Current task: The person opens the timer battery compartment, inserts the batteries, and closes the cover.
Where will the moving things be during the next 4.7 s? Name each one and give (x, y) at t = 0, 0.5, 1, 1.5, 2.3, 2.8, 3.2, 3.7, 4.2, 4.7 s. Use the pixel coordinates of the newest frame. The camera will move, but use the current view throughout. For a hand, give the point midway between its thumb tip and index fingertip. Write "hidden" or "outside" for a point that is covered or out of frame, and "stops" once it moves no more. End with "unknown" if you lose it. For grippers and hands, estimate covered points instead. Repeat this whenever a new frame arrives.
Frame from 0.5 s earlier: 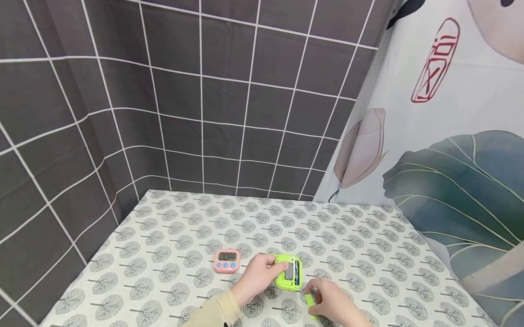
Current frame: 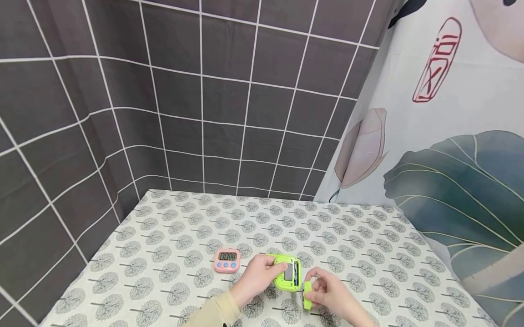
green digital timer: (287, 273) (289, 274) (291, 277) (292, 281) (292, 282) (294, 284) (295, 287) (294, 280) (300, 272) (299, 277)
green battery cover: (308, 295) (305, 277) (301, 279) (301, 282) (301, 283) (303, 286) (304, 289) hidden hidden hidden
left hand: (292, 269) (294, 270) (294, 274) (295, 278) (296, 278) (298, 282) (300, 284) (298, 279) (297, 273) (303, 274)
right hand: (308, 292) (308, 274) (305, 272) (305, 275) (305, 278) (306, 286) (306, 289) (305, 280) (306, 276) (303, 285)

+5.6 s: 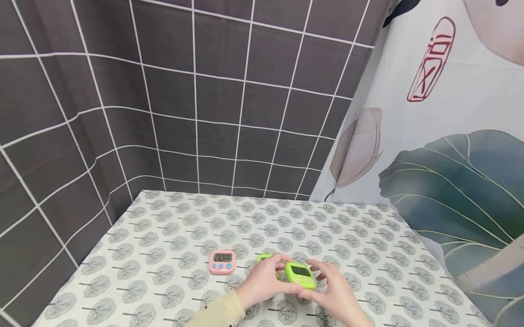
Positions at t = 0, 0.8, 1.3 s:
right hand: (305, 278) (315, 275) (317, 274)

